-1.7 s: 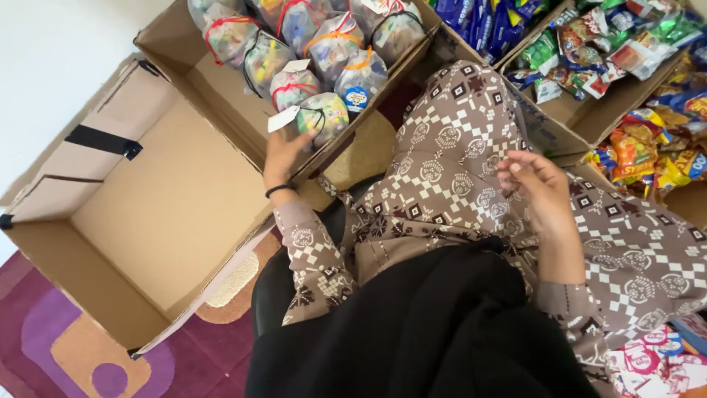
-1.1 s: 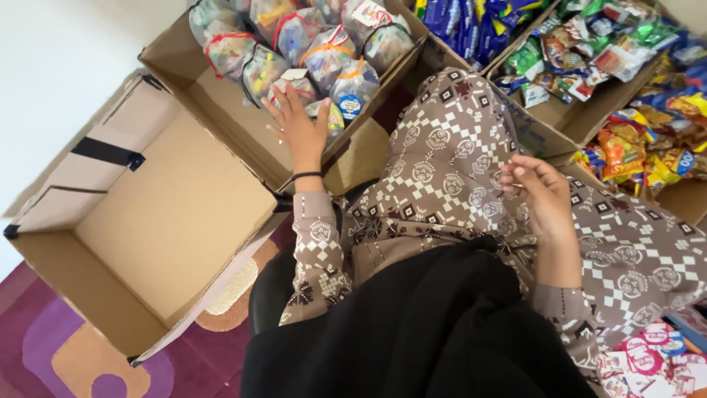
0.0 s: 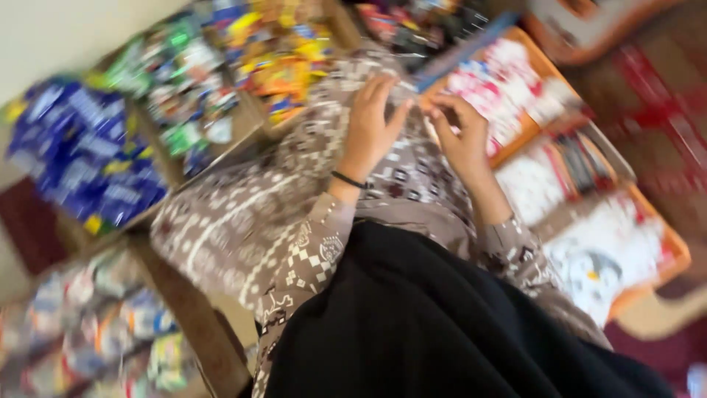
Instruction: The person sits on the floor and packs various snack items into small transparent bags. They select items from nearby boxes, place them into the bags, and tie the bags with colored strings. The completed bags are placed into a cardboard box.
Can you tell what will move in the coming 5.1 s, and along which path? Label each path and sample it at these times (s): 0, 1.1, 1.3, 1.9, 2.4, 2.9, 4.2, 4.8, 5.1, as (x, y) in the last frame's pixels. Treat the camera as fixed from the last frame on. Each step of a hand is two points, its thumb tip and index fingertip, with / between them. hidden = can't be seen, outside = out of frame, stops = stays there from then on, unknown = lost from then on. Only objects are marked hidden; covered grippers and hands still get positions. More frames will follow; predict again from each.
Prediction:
translucent patterned bag with red drawstring: hidden (521, 188) (520, 186) (576, 128) (472, 83) (462, 72) (283, 65) (348, 67) (311, 55)
purple Twisko snack packet: hidden hidden hidden hidden hidden hidden (417, 43) (402, 66) (379, 52)
left hand: (409, 101)/(399, 80) (437, 130)/(425, 107) (434, 133)/(423, 109) (444, 120)/(445, 106) (456, 124)/(453, 100) (419, 94)/(435, 74) (262, 97)/(259, 57) (327, 114)/(334, 56) (343, 112)/(340, 55)
right hand: (434, 111)/(433, 102) (546, 187)/(552, 169) (540, 180)/(546, 179) (626, 143)/(653, 127) (457, 140)/(462, 98) (498, 101)/(497, 86) (423, 43)/(423, 37) (451, 66)/(421, 53) (405, 85)/(395, 61)

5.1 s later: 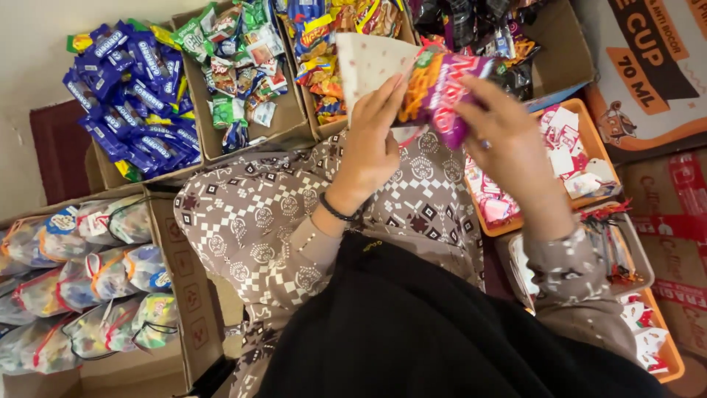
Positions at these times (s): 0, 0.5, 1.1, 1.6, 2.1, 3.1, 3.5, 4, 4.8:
translucent patterned bag with red drawstring: (376, 73) (395, 100) (371, 111) (290, 117) (264, 120) (243, 136) (277, 135) (311, 144) (323, 150)
purple Twisko snack packet: (444, 91) (410, 118) (376, 112) (291, 117) (265, 121) (250, 136) (274, 141) (298, 148) hidden
yellow Migelas noodle packet: hidden hidden hidden hidden hidden (373, 58) (379, 122) (401, 118) (363, 131)
left hand: (389, 135)/(404, 82) (388, 143)/(408, 94) (386, 159)/(406, 118) (278, 144)/(259, 102) (248, 145)/(233, 108) (234, 166)/(205, 127) (266, 157)/(241, 125) (293, 169)/(277, 126) (343, 178)/(336, 139)
right hand: (458, 129)/(457, 105) (408, 130)/(474, 91) (401, 124)/(410, 117) (410, 69)/(408, 80) (378, 98)/(389, 91) (383, 67)/(376, 71) (417, 95)/(364, 110) (410, 115)/(403, 118) (377, 129)/(382, 125)

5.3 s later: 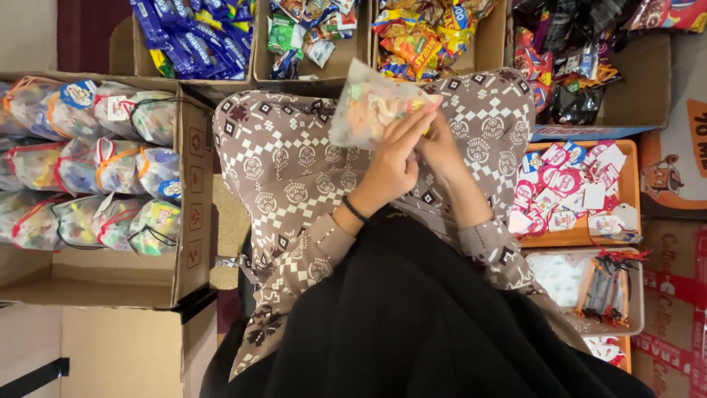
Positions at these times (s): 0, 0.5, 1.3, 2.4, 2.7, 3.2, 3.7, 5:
translucent patterned bag with red drawstring: (376, 111) (378, 114) outside outside (227, 11) (308, 90) (330, 97) (329, 103)
purple Twisko snack packet: hidden hidden outside outside (230, 22) hidden hidden hidden
yellow Migelas noodle packet: (387, 111) (380, 112) outside outside (216, 12) (289, 74) hidden (317, 76)
white and green snack packet with red lettering: hidden hidden hidden outside (376, 38) (320, 66) hidden (325, 102)
left hand: (411, 152)/(438, 113) (398, 150)/(427, 110) (193, 22)/outside (177, 31)/outside (193, 44)/outside (288, 100)/(294, 23) (312, 126)/(328, 62) (296, 114)/(322, 52)
right hand: (407, 133)/(414, 107) (405, 130)/(420, 112) outside outside/(352, 11) (383, 60)/(391, 16) (327, 78)/(326, 52) (326, 98)/(337, 88) (332, 74)/(351, 28)

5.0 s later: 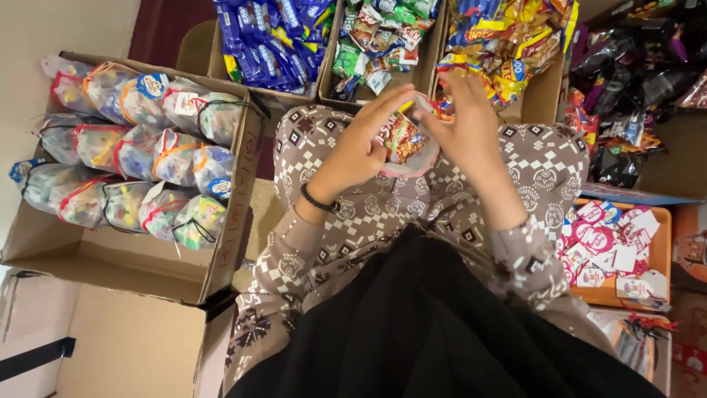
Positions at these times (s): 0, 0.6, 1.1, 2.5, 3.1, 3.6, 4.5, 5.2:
translucent patterned bag with red drawstring: (405, 138) (401, 67) (380, 81) (441, 133) (534, 187) (578, 243) (578, 224) (554, 212)
yellow Migelas noodle packet: (400, 112) (416, 43) (396, 65) hidden hidden hidden hidden hidden
white and green snack packet with red lettering: (402, 137) (403, 66) (379, 81) hidden (520, 207) (565, 260) (560, 225) (540, 214)
blue Goriorio cookie packet: hidden hidden hidden (419, 149) (529, 194) (589, 246) (580, 216) (557, 205)
left hand: (372, 143)/(415, 93) (286, 53)/(287, 35) (289, 75)/(278, 74) (402, 157)/(413, 137) (522, 192)/(516, 169) (586, 242)/(584, 223) (548, 192)/(598, 188) (524, 186)/(567, 179)
right hand: (413, 112)/(439, 74) (433, 29)/(419, 30) (411, 61)/(406, 58) (447, 141)/(439, 133) (579, 212)/(574, 201) (579, 256)/(625, 227) (610, 259)/(615, 256) (592, 246)/(599, 248)

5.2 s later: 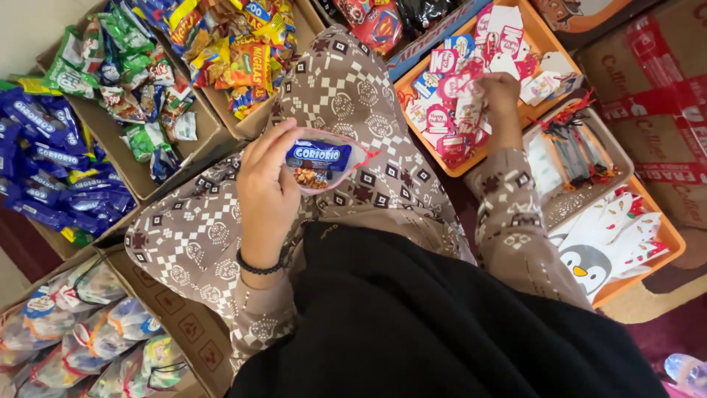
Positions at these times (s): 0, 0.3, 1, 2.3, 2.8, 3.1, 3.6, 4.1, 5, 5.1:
translucent patterned bag with red drawstring: (323, 161) (318, 164) (305, 174) (321, 177) (309, 183) (292, 192) (288, 202) (291, 200) (301, 203) (303, 201)
white and green snack packet with red lettering: (312, 176) (309, 181) (295, 190) (312, 190) hidden hidden hidden hidden hidden hidden
blue Goriorio cookie packet: (318, 154) (313, 157) (298, 169) (314, 170) (306, 171) (293, 172) (286, 181) (290, 182) (319, 196) (322, 197)
pink and white gift tag: (472, 97) (470, 92) hidden hidden hidden (372, 167) (392, 150) (387, 164) (408, 154) (410, 153)
left hand: (275, 168)/(298, 129) (268, 173)/(293, 130) (253, 174)/(269, 137) (273, 176)/(285, 138) (251, 177)/(262, 150) (224, 187)/(230, 168) (204, 196)/(209, 182) (195, 198)/(200, 187) (380, 179)/(381, 162) (381, 177)/(381, 168)
right hand: (477, 82)/(483, 78) (484, 91)/(486, 78) (475, 108)/(477, 104) (385, 175)/(386, 131) (379, 157)/(376, 128) (374, 147)/(367, 134) (388, 153)/(381, 135) (419, 152)/(406, 131) (396, 145)/(399, 142) (403, 147)/(406, 144)

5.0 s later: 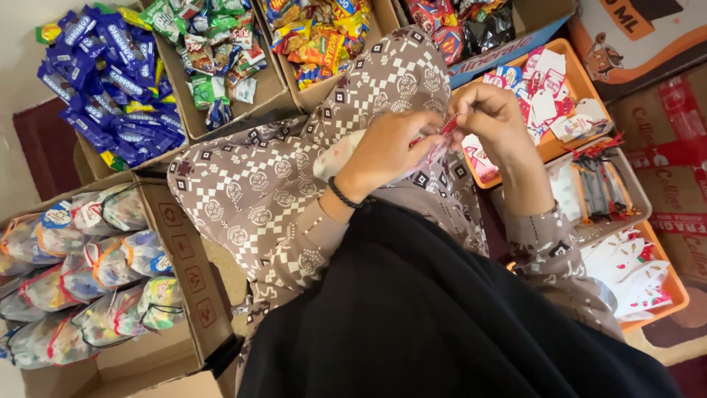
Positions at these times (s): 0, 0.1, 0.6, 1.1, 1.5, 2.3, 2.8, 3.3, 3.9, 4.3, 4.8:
translucent patterned bag with red drawstring: (359, 153) (360, 152) (365, 156) (369, 154) (366, 153) (360, 141) (356, 158) (365, 174) (364, 160) (354, 170) (364, 144)
blue Goriorio cookie packet: (383, 142) (385, 145) (395, 156) (399, 158) (399, 153) hidden hidden hidden hidden hidden hidden
pink and white gift tag: (463, 131) (465, 131) (471, 132) (450, 114) (436, 126) (505, 113) (399, 148) (394, 168) (339, 188) (388, 181) (385, 175)
left hand: (441, 139)/(443, 127) (440, 139)/(441, 133) (413, 124)/(414, 123) (417, 126)/(422, 126) (407, 122)/(417, 120) (237, 116)/(256, 111) (280, 91)/(287, 75) (382, 78)/(418, 64) (379, 104)/(388, 115) (375, 103)/(387, 107) (319, 97)/(320, 101)
right hand: (456, 119)/(459, 117) (460, 124)/(463, 123) (487, 107)/(484, 119) (450, 115)/(449, 116) (429, 134)/(431, 130) (526, 100)/(518, 107) (463, 90)/(455, 80) (389, 104)/(379, 115) (406, 122)/(395, 120) (405, 101)/(390, 99) (444, 81)/(429, 87)

